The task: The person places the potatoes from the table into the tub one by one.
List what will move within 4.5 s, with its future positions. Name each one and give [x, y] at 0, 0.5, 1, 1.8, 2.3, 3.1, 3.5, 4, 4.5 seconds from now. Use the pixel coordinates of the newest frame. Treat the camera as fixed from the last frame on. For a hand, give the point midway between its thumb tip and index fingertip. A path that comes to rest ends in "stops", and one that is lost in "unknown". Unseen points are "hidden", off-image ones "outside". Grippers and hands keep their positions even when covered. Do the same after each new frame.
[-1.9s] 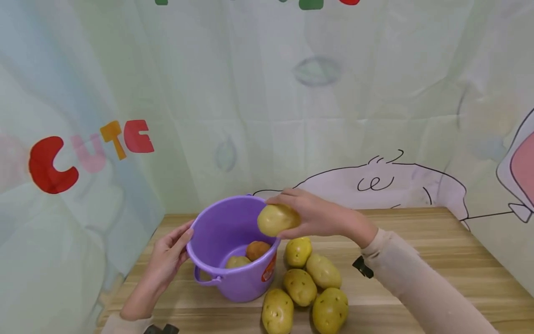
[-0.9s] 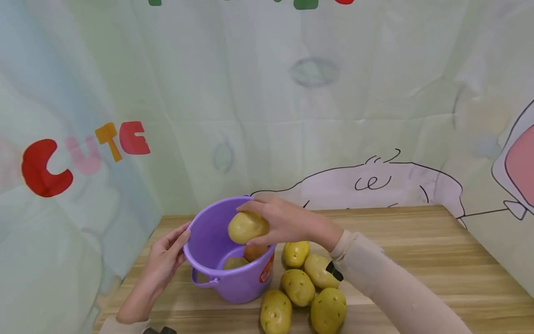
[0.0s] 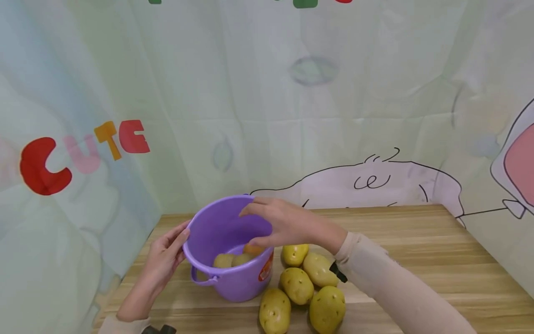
right hand: [236, 228] [247, 225] [264, 226] [283, 235] [290, 242] [295, 262] [297, 266] stops

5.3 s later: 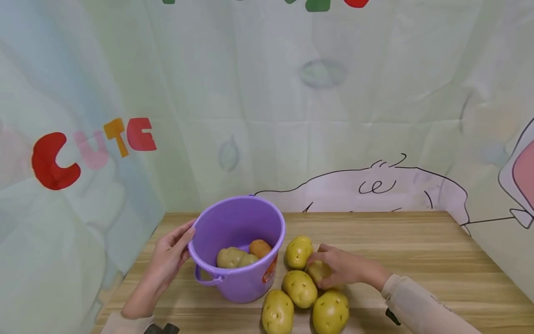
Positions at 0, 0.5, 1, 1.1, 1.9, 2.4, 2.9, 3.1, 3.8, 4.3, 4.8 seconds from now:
oblong beige potato: [323, 273] [328, 271] [330, 268] [331, 267] [331, 257] [328, 249] [324, 237] [321, 232] [305, 216] [290, 212] [274, 216]
right hand: [301, 274] [305, 270] [307, 264] [308, 263] [308, 255] [305, 247] [300, 234] [298, 230] [284, 217] [270, 214] [254, 217]

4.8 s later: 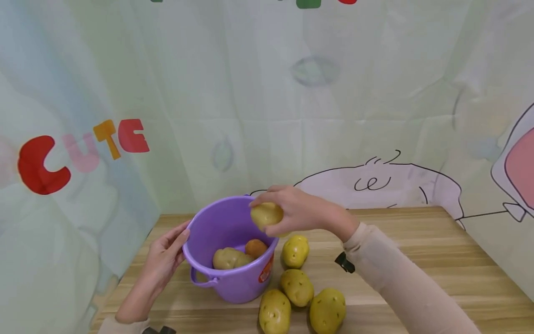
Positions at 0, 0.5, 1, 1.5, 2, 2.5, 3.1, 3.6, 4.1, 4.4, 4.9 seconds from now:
oblong beige potato: [268, 216] [255, 222] [254, 223] [256, 222] [233, 238] stops
right hand: [248, 217] [237, 223] [235, 222] [236, 219] [240, 215] [252, 214] [270, 212] [281, 227] [284, 244] [284, 247] [283, 250]

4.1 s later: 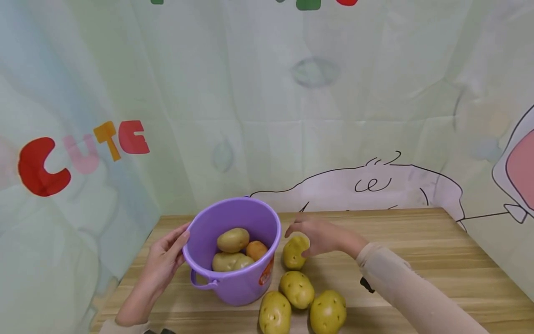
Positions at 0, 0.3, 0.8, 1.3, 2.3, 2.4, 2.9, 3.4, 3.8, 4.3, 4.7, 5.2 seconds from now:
yellow spotted potato: [295, 253] [295, 253] [295, 253] [294, 253] [293, 254] [293, 254] [293, 254] [295, 253] [298, 250] [302, 245] [306, 240] [307, 236]
right hand: [284, 245] [284, 249] [283, 252] [282, 254] [284, 254] [283, 255] [284, 253] [284, 252] [289, 249] [292, 247] [294, 242] [296, 238]

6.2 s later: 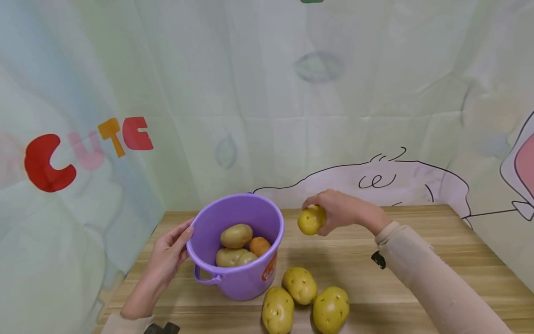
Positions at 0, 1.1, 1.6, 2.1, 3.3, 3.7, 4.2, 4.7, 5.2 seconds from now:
yellow spotted potato: [312, 219] [301, 208] [289, 206] [273, 208] [250, 216] [259, 246] stops
right hand: [300, 221] [288, 210] [276, 208] [261, 210] [239, 218] [241, 212] [254, 210] [272, 216] [282, 228]

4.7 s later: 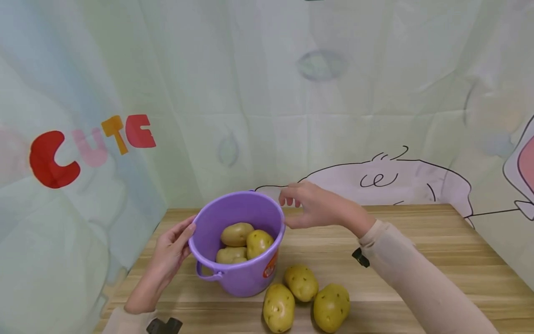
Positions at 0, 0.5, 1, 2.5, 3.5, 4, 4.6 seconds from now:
right hand: [273, 214] [283, 226] [289, 236] [312, 285] [312, 316] stops

